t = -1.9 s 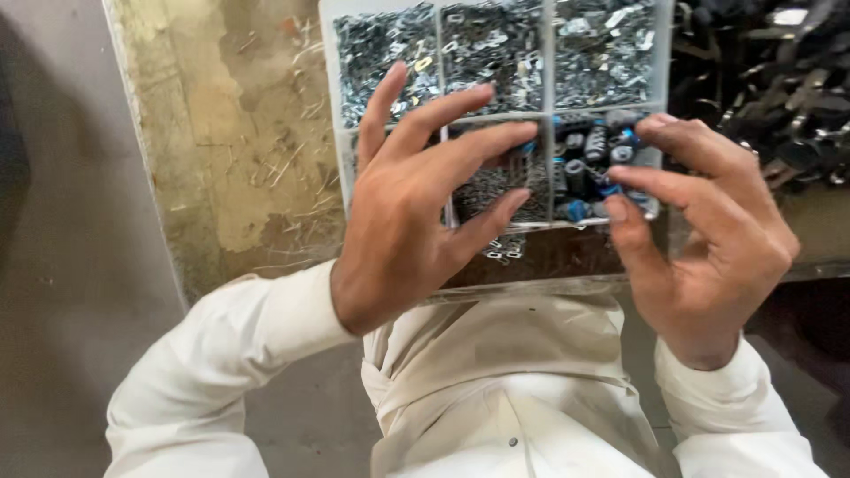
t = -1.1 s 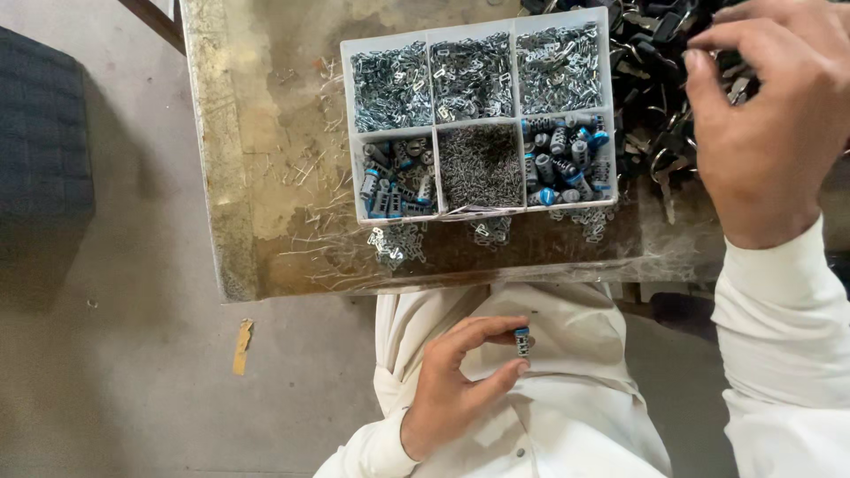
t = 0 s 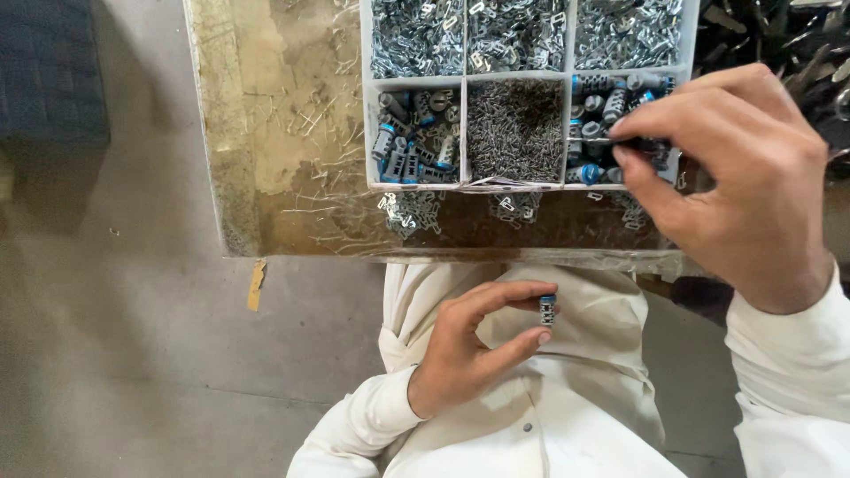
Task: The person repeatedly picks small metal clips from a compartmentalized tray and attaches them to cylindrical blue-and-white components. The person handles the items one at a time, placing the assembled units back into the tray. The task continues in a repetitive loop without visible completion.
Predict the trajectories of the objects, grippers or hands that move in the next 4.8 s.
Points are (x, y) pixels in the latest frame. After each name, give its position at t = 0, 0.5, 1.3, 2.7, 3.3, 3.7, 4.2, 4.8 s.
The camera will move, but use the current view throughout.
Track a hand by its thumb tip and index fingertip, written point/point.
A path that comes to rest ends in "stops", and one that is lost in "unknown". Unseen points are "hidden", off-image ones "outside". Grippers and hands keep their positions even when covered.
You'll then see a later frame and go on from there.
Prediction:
grey lock cylinder with blue cap: (546, 311) (532, 296) (443, 274) (525, 290) (523, 288) (522, 284) (511, 288) (441, 275)
black-headed keys on a ring: (644, 143) (634, 160) stops
left hand: (542, 336)/(548, 287) (530, 319)/(534, 271) (454, 297)/(438, 253) (519, 316)/(523, 265) (520, 313)/(522, 267) (520, 311)/(520, 261) (508, 315)/(510, 264) (448, 299)/(436, 254)
right hand: (633, 150)/(642, 125) (605, 247)/(608, 226) (477, 276)/(474, 261) (571, 270)/(577, 256) (583, 259)/(586, 247) (557, 290)/(567, 274) (533, 288)/(534, 271) (466, 247)/(448, 223)

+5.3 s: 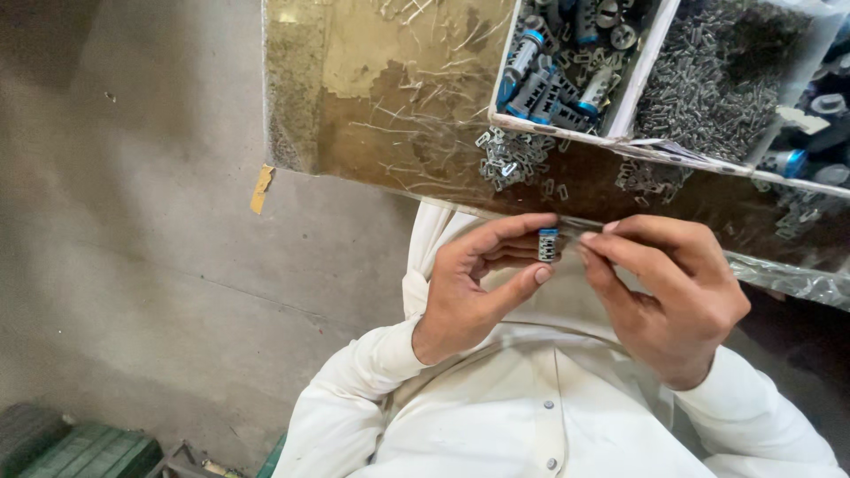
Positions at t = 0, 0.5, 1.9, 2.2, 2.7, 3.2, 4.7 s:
grey lock cylinder with blue cap: (547, 244) (575, 257) (599, 261) (596, 261) (587, 257) (601, 262) (616, 272)
left hand: (545, 274)/(546, 216) (571, 286)/(576, 225) (589, 288)/(601, 229) (587, 288)/(599, 228) (584, 288)/(588, 229) (593, 292)/(602, 232) (608, 302)/(622, 244)
right hand: (583, 243)/(597, 227) (600, 270)/(618, 257) (620, 273)/(635, 262) (644, 264)/(646, 246) (654, 240)/(662, 217) (620, 271)/(638, 256) (730, 245)/(752, 226)

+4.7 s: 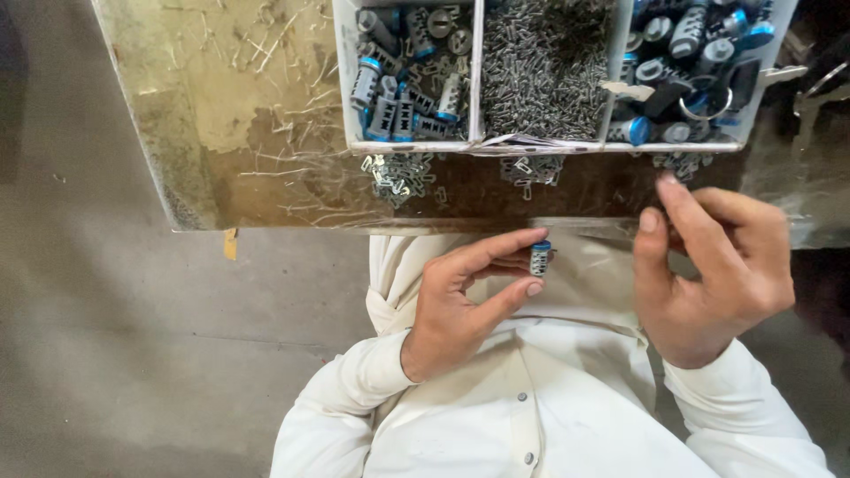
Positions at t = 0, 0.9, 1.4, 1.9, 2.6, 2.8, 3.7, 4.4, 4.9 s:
grey lock cylinder with blue cap: (539, 259) (545, 254) (542, 256) (550, 265) (530, 275) (535, 273) hidden hidden hidden
black-headed keys on a ring: (701, 98) (701, 98) (701, 98) (701, 98) (674, 281) (597, 265) hidden hidden hidden
grey lock cylinder with blue cap: (449, 97) (449, 97) (449, 97) (449, 97) (449, 97) (449, 97) hidden (559, 243) (521, 161)
left hand: (537, 289)/(540, 231) (539, 286)/(540, 224) (535, 284)/(538, 225) (539, 294)/(541, 240) (520, 288)/(523, 260) (525, 289)/(527, 262) (444, 101)/(447, 55) (554, 268)/(540, 243) (529, 203)/(537, 116)
right hand: (638, 214)/(652, 192) (577, 260)/(588, 243) (557, 268)/(565, 252) (567, 260)/(576, 234) (718, 252)/(710, 231) (619, 245)/(619, 240) (618, 251)/(627, 190) (584, 244)/(590, 203) (603, 127)/(635, 71)

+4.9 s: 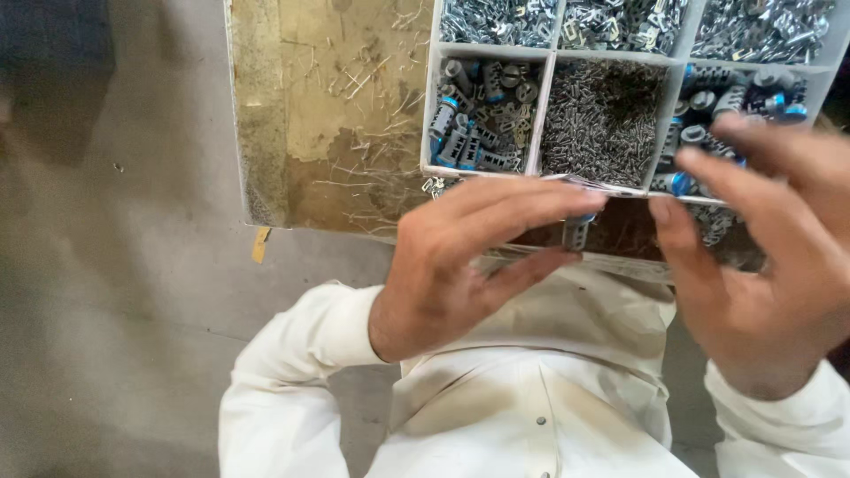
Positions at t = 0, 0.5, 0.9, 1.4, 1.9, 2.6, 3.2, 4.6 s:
grey lock cylinder with blue cap: (578, 231) (617, 92) (627, 100) (623, 109) (621, 107) (616, 110) (618, 108) (621, 125)
left hand: (575, 263)/(596, 196) (601, 123)/(643, 41) (605, 142)/(642, 69) (598, 148)/(639, 79) (602, 146)/(648, 72) (598, 150)/(638, 70) (600, 151)/(640, 74) (597, 162)/(642, 83)
right hand: (646, 203)/(679, 160) (634, 150)/(651, 124) (634, 155)/(655, 128) (641, 140)/(662, 138) (648, 148)/(662, 134) (637, 159)/(649, 137) (624, 166)/(650, 149) (656, 148)/(671, 147)

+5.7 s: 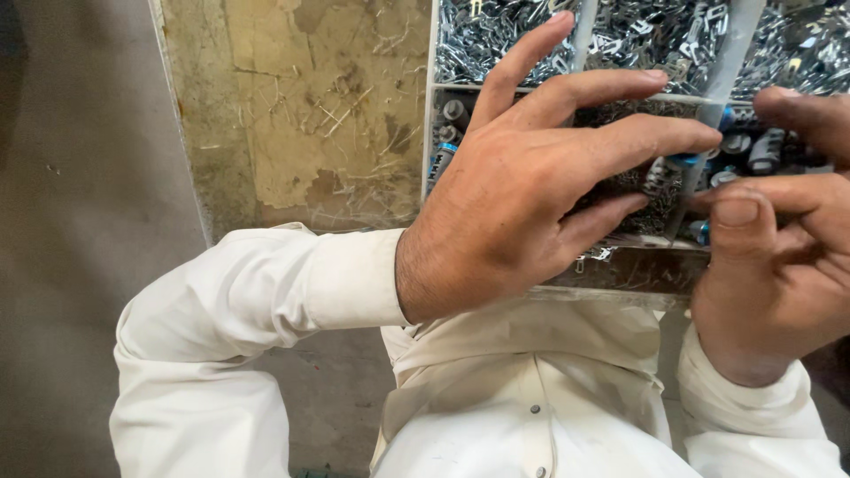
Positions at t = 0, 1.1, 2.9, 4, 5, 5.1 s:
grey lock cylinder with blue cap: (668, 173) (615, 425) (602, 391) (551, 343) (587, 345) (585, 345)
black-headed keys on a ring: hidden outside hidden (763, 273) stops
left hand: (643, 208)/(713, 136) (609, 455)/(621, 402) (595, 418)/(607, 366) (553, 370)/(553, 316) (583, 377)/(585, 316) (580, 375)/(583, 315)
right hand: (721, 199)/(710, 196) outside unknown

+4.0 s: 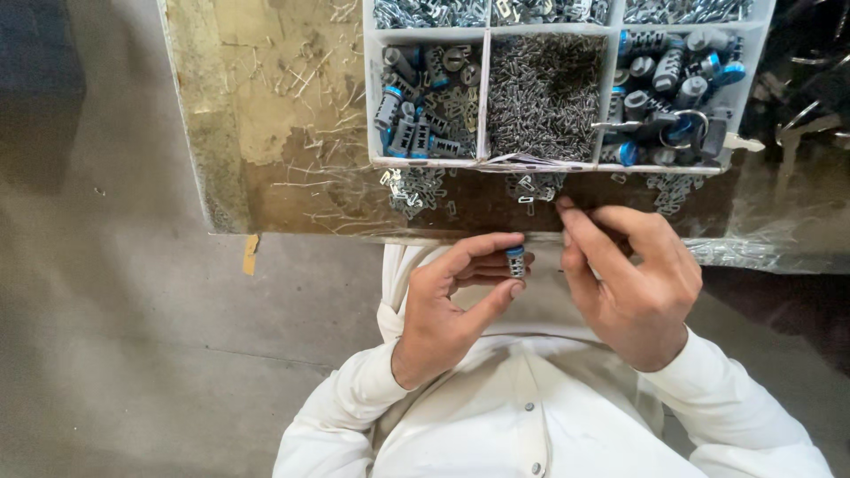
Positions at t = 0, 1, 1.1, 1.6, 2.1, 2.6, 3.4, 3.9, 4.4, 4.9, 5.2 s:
grey lock cylinder with blue cap: (515, 263) (549, 261) (547, 260) (555, 272) (556, 271) (545, 269) (560, 273) (546, 270) (550, 269) (532, 272) (459, 257)
left hand: (518, 289)/(516, 237) (547, 291)/(546, 234) (544, 290)/(543, 232) (548, 302)/(559, 243) (548, 299)/(559, 243) (544, 296)/(546, 243) (551, 300)/(561, 243) (546, 299)/(547, 243) (545, 299)/(549, 240) (527, 303)/(525, 247) (468, 282)/(455, 232)
right hand: (576, 241)/(572, 214) (573, 270)/(586, 255) (582, 272)/(595, 258) (573, 276)/(582, 264) (569, 273)/(580, 260) (608, 244)/(611, 218) (575, 278)/(584, 264) (606, 232)/(616, 211) (572, 278)/(586, 259) (552, 276)/(550, 258) (484, 251)/(478, 222)

